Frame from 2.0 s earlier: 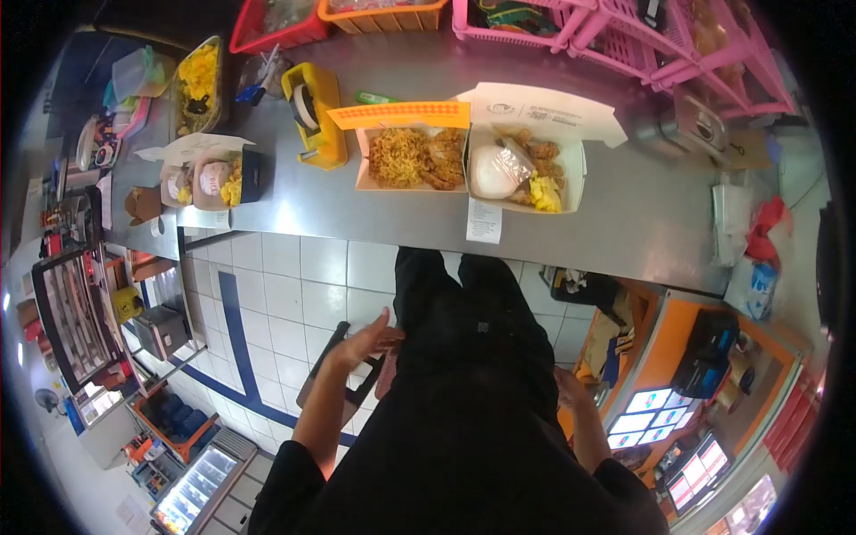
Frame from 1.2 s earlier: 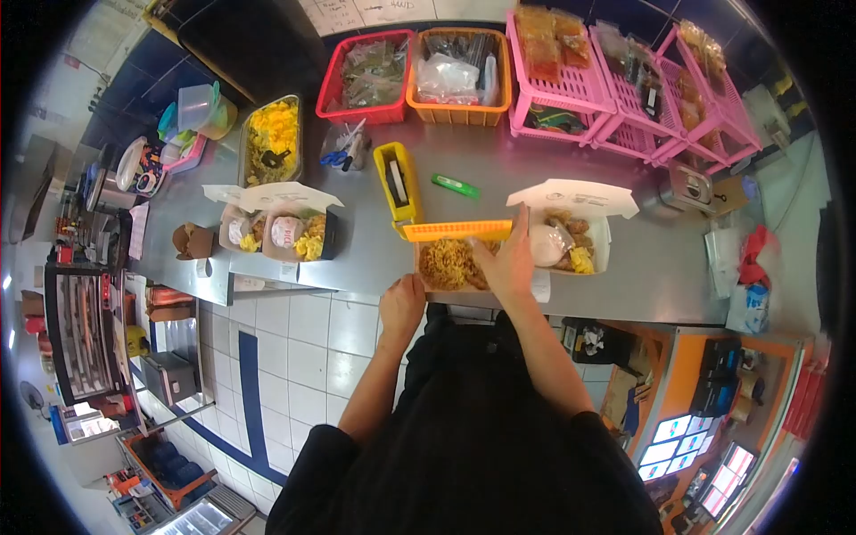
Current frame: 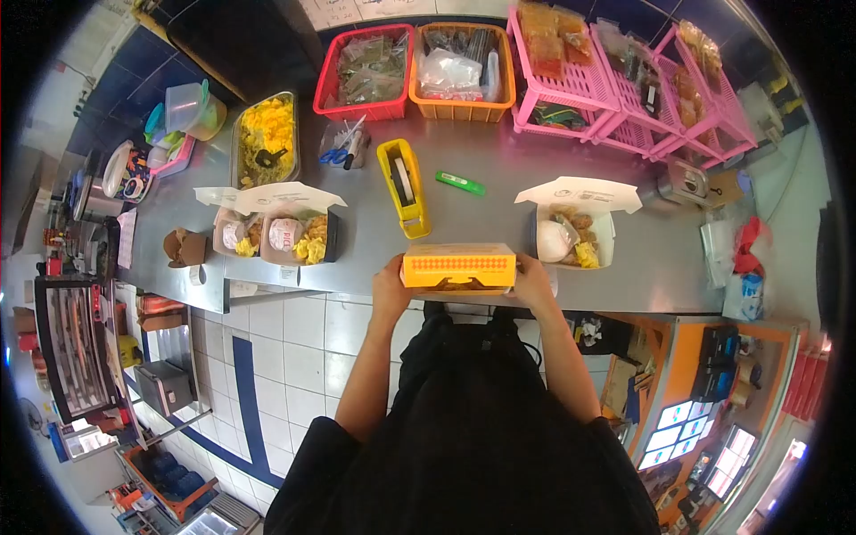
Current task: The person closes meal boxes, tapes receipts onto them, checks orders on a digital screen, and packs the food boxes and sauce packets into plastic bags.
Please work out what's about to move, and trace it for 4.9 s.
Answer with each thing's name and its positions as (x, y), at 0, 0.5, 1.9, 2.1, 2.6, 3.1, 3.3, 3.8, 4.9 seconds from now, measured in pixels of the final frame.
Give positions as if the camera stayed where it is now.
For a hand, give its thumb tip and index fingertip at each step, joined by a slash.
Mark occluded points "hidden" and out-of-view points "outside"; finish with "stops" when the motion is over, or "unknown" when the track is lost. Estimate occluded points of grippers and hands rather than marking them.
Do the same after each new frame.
yellow and white meal box: (459, 269) (455, 261) (464, 293) (468, 294) (474, 285) (503, 265) (496, 262) (528, 302) (663, 268)
left hand: (414, 268)/(407, 255) (413, 265)/(404, 246) (423, 281)/(419, 269) (424, 274)/(419, 263) (406, 196)/(415, 206) (439, 249)/(444, 259) (499, 292)/(491, 308) (549, 327)/(541, 312) (561, 227)/(558, 190)
right hand: (508, 266)/(504, 258) (494, 273)/(515, 239) (487, 303)/(514, 298) (493, 302)/(496, 296) (509, 291)/(499, 295) (556, 276)/(530, 272) (548, 273)/(519, 268) (583, 321)/(545, 315) (629, 237)/(630, 200)

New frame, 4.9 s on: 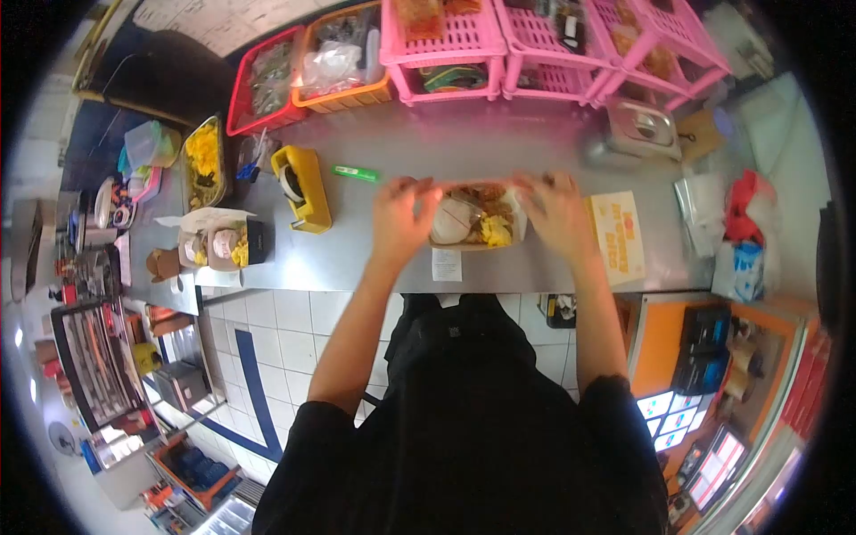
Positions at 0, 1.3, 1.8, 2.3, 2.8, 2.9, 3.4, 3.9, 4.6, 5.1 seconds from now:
orange Mang Katsu box: (475, 215) (469, 220) (455, 215) (439, 212) (436, 211) (436, 212) (437, 212) (448, 213) stops
white paper receipt: (447, 265) (447, 265) (447, 265) (447, 265) (447, 265) (447, 265) (447, 265) (447, 265) (395, 249) (393, 250)
thin pale pen: hidden hidden hidden hidden hidden hidden hidden hidden (377, 242) (390, 172)
left hand: (433, 207)/(423, 167) (435, 251)/(452, 197) (317, 205)/(300, 201) (299, 233)/(307, 227) (432, 244)/(426, 261) (431, 244)/(424, 261) (347, 208)/(344, 209) (267, 134)/(263, 133) (348, 242)/(353, 230) (397, 180)/(385, 178)
right hand: (531, 208)/(525, 161) (501, 246)/(469, 205) (462, 252)/(444, 212) (441, 250)/(433, 210) (441, 247)/(430, 207) (441, 249)/(431, 208) (437, 248)/(428, 204) (410, 267)/(421, 269) (396, 262)/(405, 249) (396, 262)/(403, 250)

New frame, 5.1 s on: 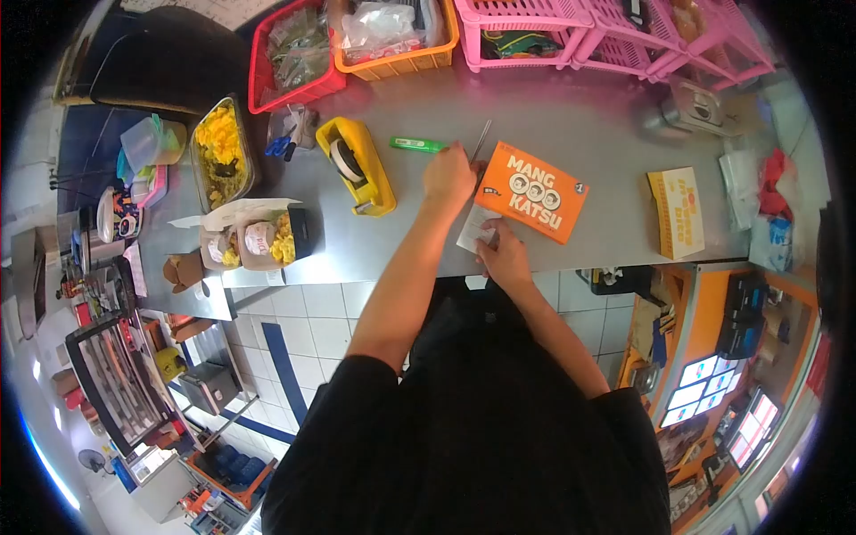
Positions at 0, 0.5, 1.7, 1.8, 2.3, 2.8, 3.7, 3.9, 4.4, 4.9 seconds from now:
yellow and white meal box: (677, 213) (677, 213) (677, 213) (677, 213) (677, 213) (677, 213) (653, 233) (597, 266) (494, 226) (475, 239)
white paper receipt: (475, 230) (483, 226) (488, 217) (485, 217) (483, 221) (485, 220) (524, 169) (507, 188) (457, 190) (492, 226)
thin pale pen: (479, 144) (441, 244) (445, 227) (439, 239) (440, 251) (445, 193) (439, 177) stops
left hand: (475, 153)/(458, 150) (466, 235)/(462, 232) (473, 222)/(470, 220) (461, 232)/(459, 231) (463, 244)/(460, 241) (457, 205)/(443, 188) (515, 167)/(519, 168) (501, 174)/(502, 179) (452, 204)/(459, 199) (488, 231)/(471, 217)
right hand: (478, 243)/(484, 230) (478, 249)/(502, 207) (481, 246)/(514, 200) (480, 245)/(513, 201) (483, 253)/(495, 210) (491, 246)/(517, 219) (637, 247)/(679, 204) (577, 286)/(629, 232) (466, 247)/(521, 180) (518, 221)/(540, 191)

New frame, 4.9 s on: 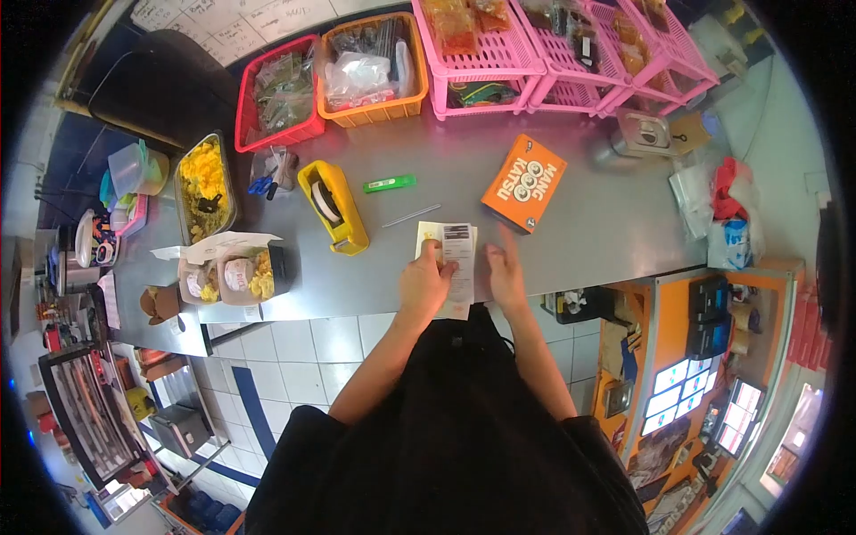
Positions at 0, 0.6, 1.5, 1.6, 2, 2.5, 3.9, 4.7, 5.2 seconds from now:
yellow and white meal box: (443, 272) (440, 270) (443, 279) (445, 273) (454, 271) (457, 270) (547, 176) (559, 191) (557, 188)
white paper receipt: (457, 259) (458, 265) (457, 271) (458, 267) (464, 266) (465, 264) (563, 178) (573, 189) (567, 181)
left hand: (454, 263)/(438, 251) (338, 228)/(342, 232) (463, 237)/(452, 220) (446, 239)/(428, 221) (332, 245)/(319, 241) (348, 261)/(346, 251) (565, 215)/(548, 159) (561, 200)/(530, 197) (725, 248)/(725, 239)
right hand: (481, 252)/(499, 225) (457, 283)/(460, 238) (459, 285)/(469, 226) (461, 286)/(470, 226) (458, 285)/(463, 237) (458, 284)/(458, 236) (565, 249)/(558, 241) (585, 322)/(587, 316) (650, 316)/(667, 302)

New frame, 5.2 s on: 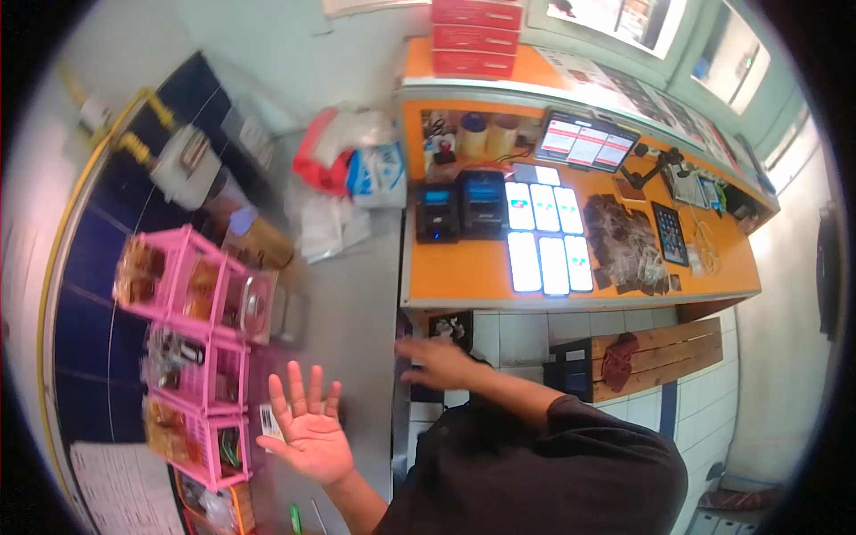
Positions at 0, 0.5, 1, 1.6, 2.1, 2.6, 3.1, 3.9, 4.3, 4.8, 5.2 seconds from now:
clear plastic bag: hidden hidden hidden hidden hidden hidden hidden (311, 220) (302, 211) (301, 168) (363, 351)
left hand: (264, 429)/(279, 368) (375, 338)/(345, 339) unknown
right hand: (408, 372)/(401, 339) (553, 186)/(572, 156) (559, 186)/(582, 165) (554, 186)/(573, 160) (547, 181)/(565, 154) (546, 179)/(565, 153) (442, 230)/(437, 218) (321, 229)/(326, 227) (308, 194)/(308, 192) (299, 125)/(302, 122) (397, 356)/(384, 351)

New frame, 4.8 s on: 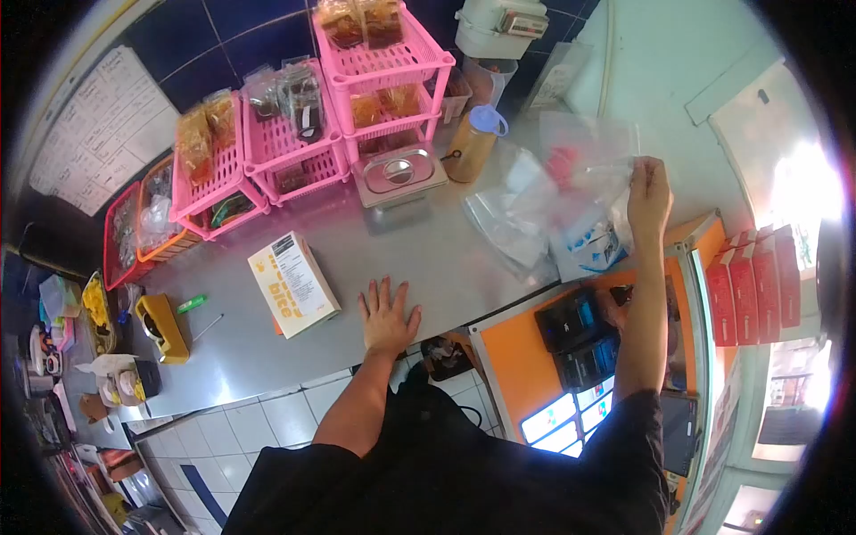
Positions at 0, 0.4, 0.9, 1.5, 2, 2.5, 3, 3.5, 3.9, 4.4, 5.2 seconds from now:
orange Mang Katsu box: (277, 325) (277, 325) (277, 325) (277, 325) (277, 325) (277, 325) (277, 325) (277, 325) (277, 325) (280, 310) (287, 283)
clear plastic bag: (584, 181) (425, 348) (405, 437) (267, 467) (236, 474) (256, 472) (241, 456) (248, 469) (240, 453) (249, 474) (251, 482)
left hand: (418, 309)/(404, 283) (432, 356)/(439, 350) (406, 446)/(402, 435) (256, 478)/(260, 465) (207, 442)/(212, 431) (269, 485)/(267, 490) (210, 474)/(217, 486) (226, 460)/(206, 449) (205, 480)/(192, 477) (209, 491)/(197, 482) (212, 485)/(214, 484)
right hand: (632, 164)/(633, 164) (437, 388)/(438, 374) (417, 410)/(401, 397) (286, 481)/(283, 458) (253, 496)/(249, 489) (260, 458)/(272, 477) (280, 426)/(294, 428) (240, 448)/(231, 433) (281, 409)/(262, 392) (241, 359)/(221, 301) (251, 297)/(277, 246)

